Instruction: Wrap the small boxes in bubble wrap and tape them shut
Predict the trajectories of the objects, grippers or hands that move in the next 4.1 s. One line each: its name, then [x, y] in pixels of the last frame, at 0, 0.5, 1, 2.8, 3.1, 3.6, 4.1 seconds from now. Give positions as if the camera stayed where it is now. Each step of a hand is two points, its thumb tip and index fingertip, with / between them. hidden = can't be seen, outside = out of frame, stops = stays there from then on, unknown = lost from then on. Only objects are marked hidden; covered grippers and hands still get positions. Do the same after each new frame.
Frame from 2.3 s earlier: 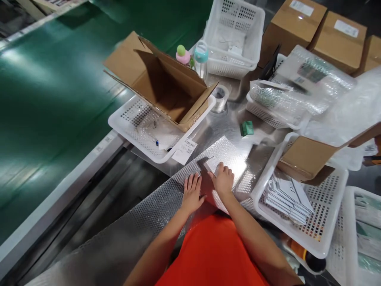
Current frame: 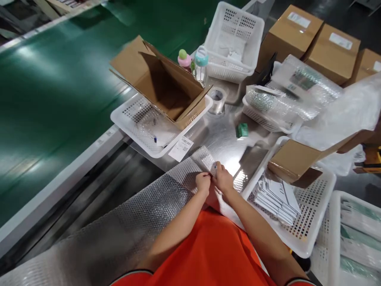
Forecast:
small white box: [211, 168] [209, 165] [204, 166] [213, 161] [212, 163] [219, 169] [219, 169]
bubble wrap sheet: [170, 195] [170, 196] [167, 200] [187, 190] [192, 191] [209, 189] [258, 203]
right hand: [214, 175]/[216, 163] [211, 176]/[210, 169] [208, 179]/[204, 171] [217, 175]/[223, 161] [217, 176]/[221, 163] [301, 191]/[293, 184] [293, 187]/[293, 186]

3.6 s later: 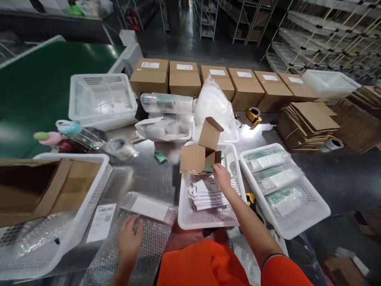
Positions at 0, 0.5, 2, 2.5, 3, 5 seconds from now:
small white box: [150, 208] [150, 208] [150, 208] [150, 208] [150, 208] [144, 202]
small green boxes: [208, 168] hidden hidden [151, 227] [144, 214] [143, 216]
bubble wrap sheet: [140, 237] [150, 224] [119, 268] [116, 267] [116, 264] [105, 282]
left hand: [141, 219]/[141, 215] [183, 202]/[185, 198] [126, 235]/[138, 224] [134, 215]/[140, 212] [135, 219]/[138, 213] [146, 212]/[147, 214]

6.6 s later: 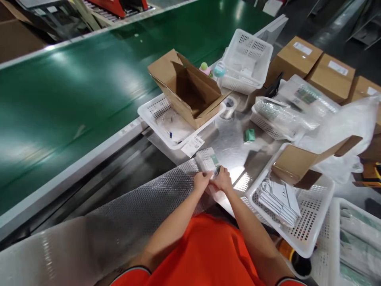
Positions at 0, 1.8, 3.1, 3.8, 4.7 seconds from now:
small green boxes: [215, 164] [212, 176] [214, 167] [215, 175] [215, 175]
bubble wrap sheet: [170, 191] [174, 201] [181, 192] [188, 189] [185, 189]
black scissors: [258, 225] [258, 225] hidden [239, 214] [244, 221]
right hand: [210, 180]/[219, 168] [209, 187]/[205, 174] [214, 174]/[225, 160] [238, 216]/[235, 207] [243, 230]/[245, 215]

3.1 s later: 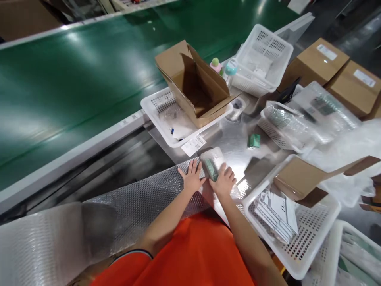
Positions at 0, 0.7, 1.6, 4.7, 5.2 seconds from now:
small green boxes: [212, 169] [212, 178] [212, 178] hidden hidden
bubble wrap sheet: [176, 191] [183, 189] [180, 188] hidden hidden
black scissors: hidden [228, 222] [235, 230] hidden hidden
left hand: [204, 177]/[200, 162] [200, 182]/[198, 168] [192, 175]/[192, 164] unknown
right hand: [211, 177]/[224, 164] [230, 225]/[228, 215] [233, 240]/[238, 224] unknown

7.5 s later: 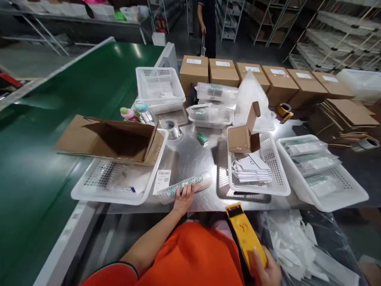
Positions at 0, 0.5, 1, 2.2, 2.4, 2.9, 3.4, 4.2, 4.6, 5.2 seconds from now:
small green boxes: [183, 185] [176, 191] [166, 193] [187, 185] [190, 184] [195, 181] [199, 178] [198, 181] [200, 180] [192, 176]
bubble wrap sheet: [183, 188] [178, 191] [180, 190] [186, 186] [193, 183] [198, 181] [196, 180] [199, 182] [195, 182] [193, 183]
yellow tape dispenser: [246, 237] [203, 192] [203, 199] [234, 223] [233, 219] [206, 204] [191, 193] [196, 204] [206, 208] [291, 234]
left hand: [189, 193]/[194, 185] [190, 197]/[192, 186] [186, 189]/[187, 183] [201, 188]/[197, 180] [207, 185]/[204, 176] [178, 194]/[181, 183] [183, 190]/[183, 186] [183, 192]/[186, 179] [201, 187]/[196, 172] [196, 186]/[191, 177]
right hand: [252, 247]/[249, 249] [207, 195]/[209, 205] [207, 206]/[207, 215] [238, 220]/[240, 237] [241, 221]/[241, 236] [213, 206]/[211, 217] [195, 195]/[198, 206] [201, 202]/[200, 212] [210, 205]/[210, 215] [287, 242]/[287, 246]

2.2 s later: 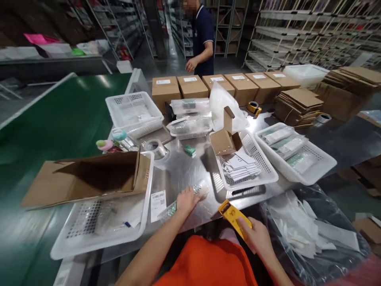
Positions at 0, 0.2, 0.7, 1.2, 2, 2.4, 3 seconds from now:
small green boxes: [183, 199] [186, 197] [191, 192] [194, 189] [193, 192] [195, 190] [186, 189]
bubble wrap sheet: [183, 201] [189, 195] [194, 192] [192, 192] [194, 193] [191, 194] [189, 196]
yellow tape dispenser: [236, 220] [233, 216] [202, 213] [185, 207] [196, 216] [207, 215] [290, 211]
left hand: [199, 198]/[193, 192] [204, 193]/[198, 185] [177, 212]/[177, 199] [181, 206]/[179, 202] [181, 208]/[181, 194] [198, 197]/[189, 184] [193, 197]/[186, 190]
right hand: [239, 216]/[245, 232] [240, 215]/[245, 231] [212, 211]/[214, 222] [193, 207]/[198, 217] [202, 212]/[203, 222] [211, 211]/[213, 222] [286, 221]/[287, 225]

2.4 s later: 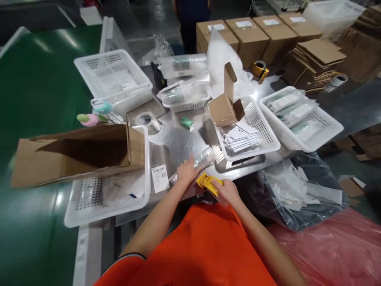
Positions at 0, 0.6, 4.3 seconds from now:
small green boxes: [196, 162] [187, 161] hidden
yellow tape dispenser: [210, 184] [289, 178] hidden
right hand: [213, 180]/[216, 189] [286, 185]/[286, 189] unknown

